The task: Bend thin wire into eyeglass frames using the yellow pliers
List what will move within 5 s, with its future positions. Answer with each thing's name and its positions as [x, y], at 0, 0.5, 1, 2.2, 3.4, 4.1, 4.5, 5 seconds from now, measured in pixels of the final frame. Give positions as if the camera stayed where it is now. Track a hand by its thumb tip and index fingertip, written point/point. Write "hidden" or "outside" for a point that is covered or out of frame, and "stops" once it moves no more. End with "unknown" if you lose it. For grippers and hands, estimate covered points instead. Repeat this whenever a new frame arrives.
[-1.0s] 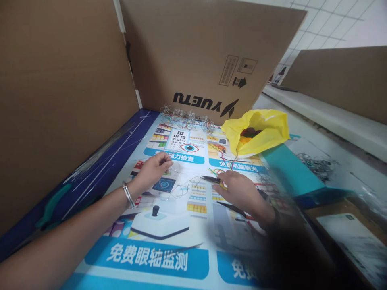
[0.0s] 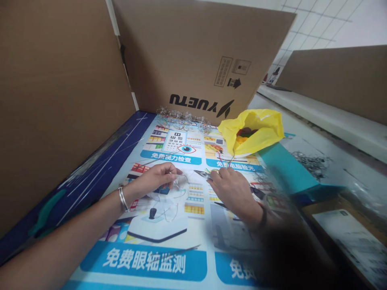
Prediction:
yellow-handled pliers: [210, 177] [208, 180] [203, 185] stops
thin bent silver wire: [173, 196] [172, 200] [172, 207] [175, 201] [174, 200] [175, 201] [175, 200] [176, 196]
left hand: [178, 176]/[175, 179] [178, 179]/[176, 181] [183, 184]/[180, 186] [179, 177]/[178, 180] [183, 182]/[181, 188] [181, 183]/[179, 187] [181, 181]/[178, 185] [180, 179]/[178, 182]
right hand: [211, 179]/[214, 179] [203, 184]/[206, 178] [199, 187]/[199, 185] [199, 189]/[204, 188] [200, 188]/[202, 185] stops

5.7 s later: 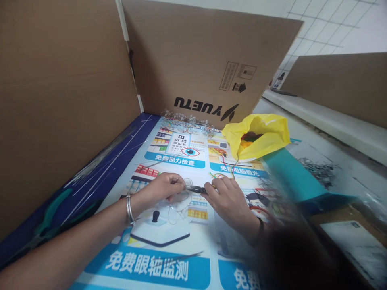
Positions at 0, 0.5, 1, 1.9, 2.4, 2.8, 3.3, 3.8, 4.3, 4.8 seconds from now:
yellow-handled pliers: [203, 190] [203, 192] [203, 193] [210, 192] [205, 197] stops
thin bent silver wire: [180, 201] [179, 203] [178, 203] [179, 210] [179, 213] stops
left hand: [185, 187]/[182, 190] [186, 189]/[183, 192] [187, 188]/[183, 191] [184, 198]/[180, 203] [184, 199]/[181, 204] [185, 199]/[182, 203] stops
right hand: [204, 193]/[207, 189] [203, 195]/[209, 196] [203, 196]/[209, 196] [211, 194]/[212, 189] [210, 195]/[209, 194] [209, 196]/[209, 195] [209, 196]/[211, 199] stops

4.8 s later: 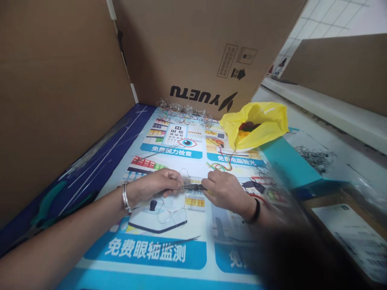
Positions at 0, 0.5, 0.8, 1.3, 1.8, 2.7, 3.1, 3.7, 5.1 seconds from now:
yellow-handled pliers: [201, 187] [201, 187] [206, 179] [213, 172] [208, 170] [207, 173] [205, 175] [210, 171] [206, 178]
thin bent silver wire: [177, 202] [177, 202] [179, 197] [183, 177] [192, 180] [194, 196] [193, 196] [186, 202] [179, 197]
left hand: [183, 187]/[180, 191] [183, 187]/[180, 192] [184, 179]/[179, 186] [176, 163]/[175, 165] [190, 175]/[186, 179] [197, 190]/[191, 183] [190, 190]/[195, 188] [190, 181]/[188, 183] [186, 188]/[181, 184]
right hand: [203, 188]/[207, 188] [203, 189]/[206, 188] [205, 183]/[208, 180] [208, 176]/[208, 174] [202, 178]/[205, 179] [202, 182]/[202, 182] [200, 185]/[201, 184] [207, 177]/[207, 182] [208, 180]/[212, 179]

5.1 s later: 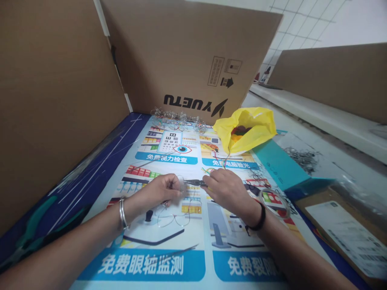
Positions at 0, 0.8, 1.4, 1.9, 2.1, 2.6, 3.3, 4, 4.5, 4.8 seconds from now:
thin bent silver wire: [175, 205] [174, 200] [175, 204] [174, 204] [174, 205] [176, 208] [171, 197] stops
left hand: [182, 195]/[177, 191] [180, 184]/[176, 183] [184, 187]/[180, 191] [181, 184]/[178, 187] [182, 187]/[178, 188] [182, 180]/[179, 187] [176, 176]/[178, 180] stops
right hand: [204, 185]/[207, 184] [201, 189]/[203, 186] [199, 191]/[200, 191] [198, 193]/[200, 195] [197, 193]/[199, 196] [198, 193]/[200, 195] [199, 191]/[203, 188] stops

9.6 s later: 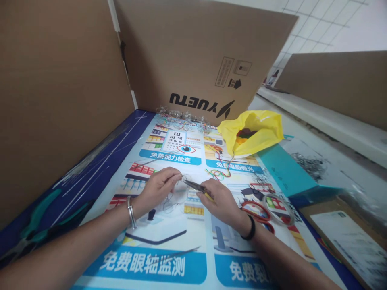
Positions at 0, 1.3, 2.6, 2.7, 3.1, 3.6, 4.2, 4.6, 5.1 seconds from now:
yellow-handled pliers: [202, 188] [202, 190] [202, 189] [204, 185] [203, 186] [206, 181] [204, 182] [206, 183] [204, 188]
thin bent silver wire: [177, 195] [177, 196] [175, 193] [172, 189] [172, 183] [175, 190] [175, 200] [173, 204] [171, 215]
left hand: [179, 176]/[182, 180] [180, 180]/[185, 183] [178, 174]/[180, 178] [174, 169]/[176, 173] [167, 159]/[167, 165] [176, 167]/[176, 175] [179, 172]/[179, 179] [180, 174]/[180, 181] [182, 183]/[183, 189]
right hand: [200, 193]/[201, 191] [202, 192]/[206, 192] [202, 191]/[205, 191] [204, 189]/[207, 188] [203, 189]/[207, 188] [205, 183]/[208, 183] [204, 184]/[207, 184] [202, 187]/[205, 189] [199, 193]/[200, 193]

